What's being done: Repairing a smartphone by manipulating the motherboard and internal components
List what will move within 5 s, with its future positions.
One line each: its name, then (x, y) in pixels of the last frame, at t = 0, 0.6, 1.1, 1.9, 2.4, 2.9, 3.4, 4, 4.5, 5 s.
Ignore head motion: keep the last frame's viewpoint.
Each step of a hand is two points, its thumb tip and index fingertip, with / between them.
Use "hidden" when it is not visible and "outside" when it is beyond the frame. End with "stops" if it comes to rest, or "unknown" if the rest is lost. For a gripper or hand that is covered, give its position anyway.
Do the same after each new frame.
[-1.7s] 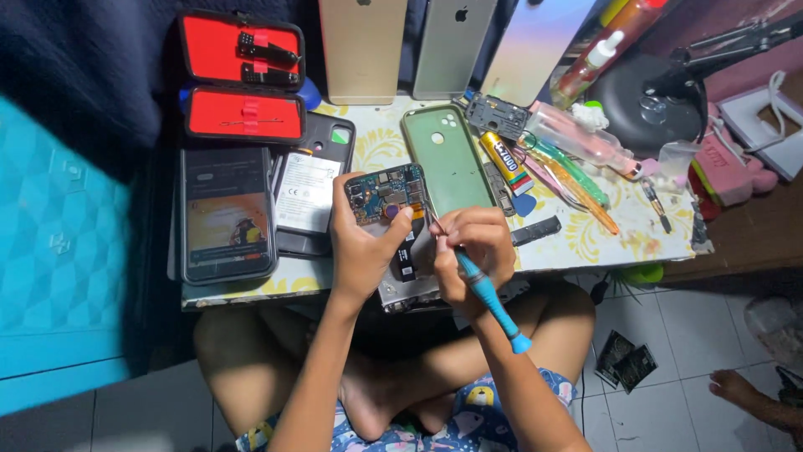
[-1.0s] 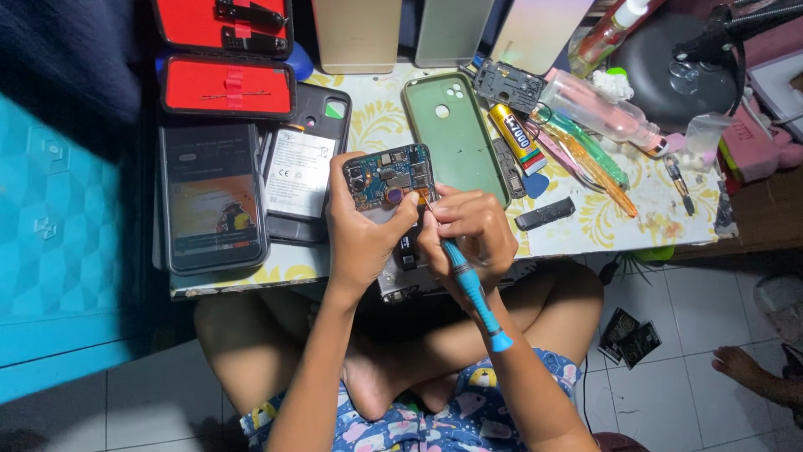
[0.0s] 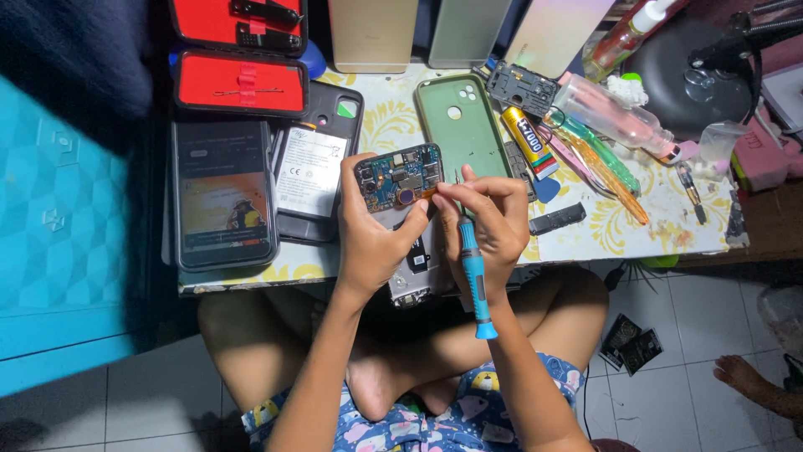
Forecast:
blue precision screwdriver: (472, 262) (473, 262) (479, 261) (477, 259) (580, 249) (741, 167) (619, 125) (588, 121) (570, 125) (586, 124)
left hand: (421, 202)/(386, 162) (410, 195)/(386, 162) (406, 186)/(384, 157) (397, 176)/(385, 158) (401, 179)/(387, 162) (395, 177)/(380, 159) (399, 177)/(384, 158) (400, 179)/(382, 160) (397, 178)/(379, 158) (406, 178)/(390, 155)
right hand: (436, 190)/(444, 182) (438, 188)/(439, 181) (446, 186)/(450, 173) (435, 189)/(447, 176) (519, 187)/(536, 184) (708, 106)/(669, 134) (594, 99)/(624, 106) (559, 121)/(590, 108) (543, 129)/(570, 116) (563, 123)/(590, 111)

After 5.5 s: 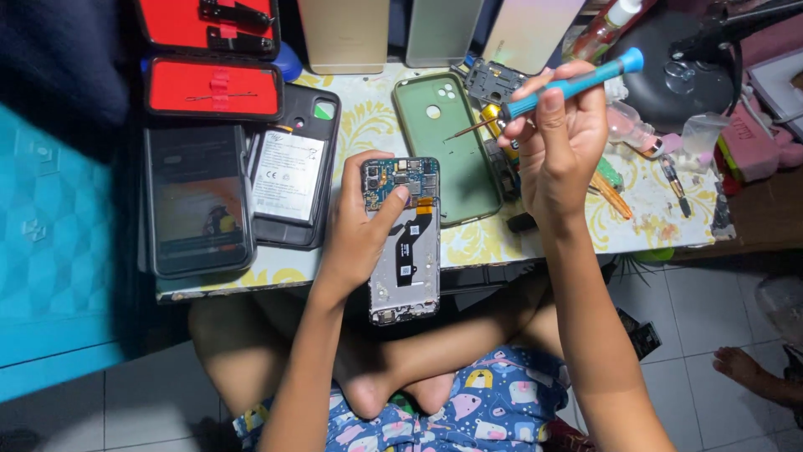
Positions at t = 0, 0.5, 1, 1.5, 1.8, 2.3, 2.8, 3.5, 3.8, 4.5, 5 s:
blue precision screwdriver: (547, 95) (499, 109) (485, 114) (473, 116) stops
left hand: (400, 190)/(389, 161) (397, 186)/(385, 165) (377, 186)/(384, 164) stops
right hand: (550, 90)/(558, 77) (500, 104)/(508, 94) (485, 112)/(494, 98) (468, 115)/(478, 101) (469, 115)/(478, 100) (464, 118)/(473, 103) (466, 118)/(475, 104) (465, 115)/(475, 103) (465, 116)/(475, 101) (469, 118)/(480, 102) (464, 122)/(475, 104)

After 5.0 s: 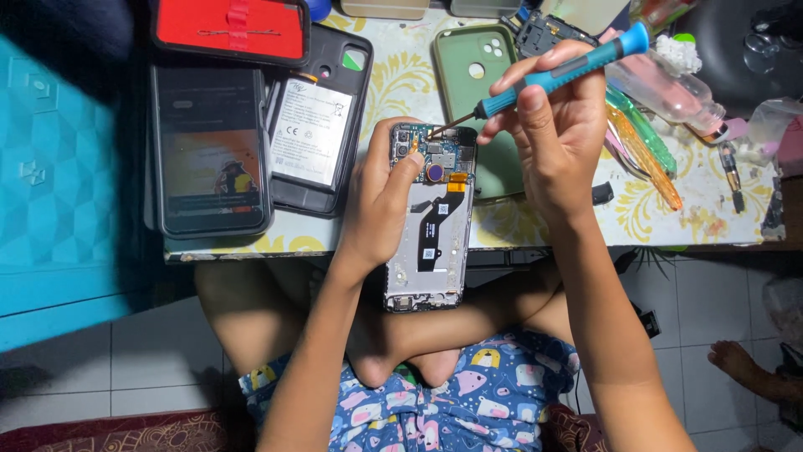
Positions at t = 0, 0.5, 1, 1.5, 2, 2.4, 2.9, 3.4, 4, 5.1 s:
blue precision screwdriver: (540, 85) (540, 86) (540, 87) (538, 88) (536, 92) (538, 92) (546, 89) (543, 92) (544, 97) (542, 104)
left hand: (414, 155)/(421, 136) (413, 155)/(421, 138) (414, 155)/(420, 135) (411, 158)/(417, 109) (412, 147)/(424, 128) (417, 145)/(427, 130) (414, 142)/(424, 123) (409, 155)/(421, 122) (421, 166)/(426, 130) (424, 171)/(432, 137)
right hand: (530, 88)/(543, 67) (533, 90)/(545, 69) (528, 92)/(543, 69) (529, 94)/(545, 68) (523, 98)/(540, 76) (525, 102)/(542, 78) (537, 95)/(554, 70) (530, 100)/(548, 75) (523, 106)/(543, 82) (517, 118)/(538, 93)

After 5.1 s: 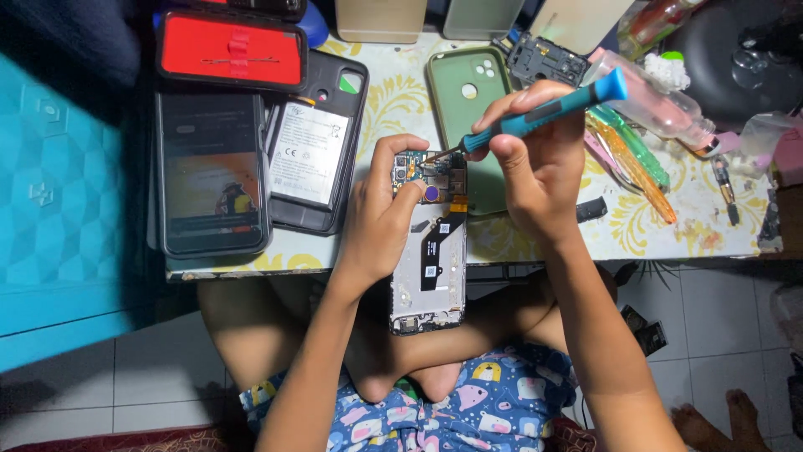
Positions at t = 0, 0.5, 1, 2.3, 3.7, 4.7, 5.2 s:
opened smartphone with exposed motherboard: (429, 242) (434, 255) (426, 253) (426, 246) (361, 241) (420, 210) (417, 210)
blue precision screwdriver: (524, 122) (480, 134) (469, 156) (550, 205) (594, 159) (576, 143) (574, 155)
left hand: (415, 186)/(423, 153) (415, 189)/(422, 155) (417, 193)/(418, 158) (410, 187)/(415, 148) (337, 175)/(342, 129) (392, 160)/(380, 118) (392, 163)/(383, 124)
right hand: (500, 135)/(520, 110) (443, 163)/(544, 90) (447, 169)/(496, 149) (645, 172)/(696, 160) (653, 175)/(682, 171) (635, 151)/(656, 159) (641, 167)/(657, 168)

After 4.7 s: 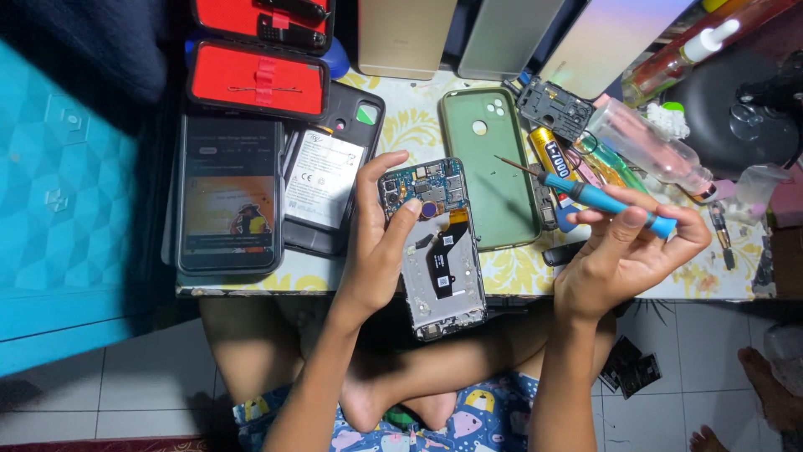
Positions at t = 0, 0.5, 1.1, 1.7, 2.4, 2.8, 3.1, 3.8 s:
opened smartphone with exposed motherboard: (434, 249) (431, 249) (430, 248) (356, 182) (435, 260) (443, 266) (417, 258) (421, 261)
blue precision screwdriver: (586, 193) (583, 204) (610, 205) (621, 203) (614, 205) (613, 204) (606, 193) (570, 193)
left hand: (410, 200)/(400, 158) (410, 203)/(403, 165) (402, 194)/(393, 156) (316, 119)/(313, 128) (422, 175)/(438, 147) (466, 189)/(481, 140) (405, 189)/(419, 154) (397, 204)/(401, 164)
right hand: (643, 208)/(662, 215) (648, 224)/(662, 222) (673, 227)/(687, 224) (686, 226)/(693, 219) (686, 219)/(696, 214) (686, 217)/(700, 209) (654, 204)/(695, 194) (610, 190)/(648, 177)

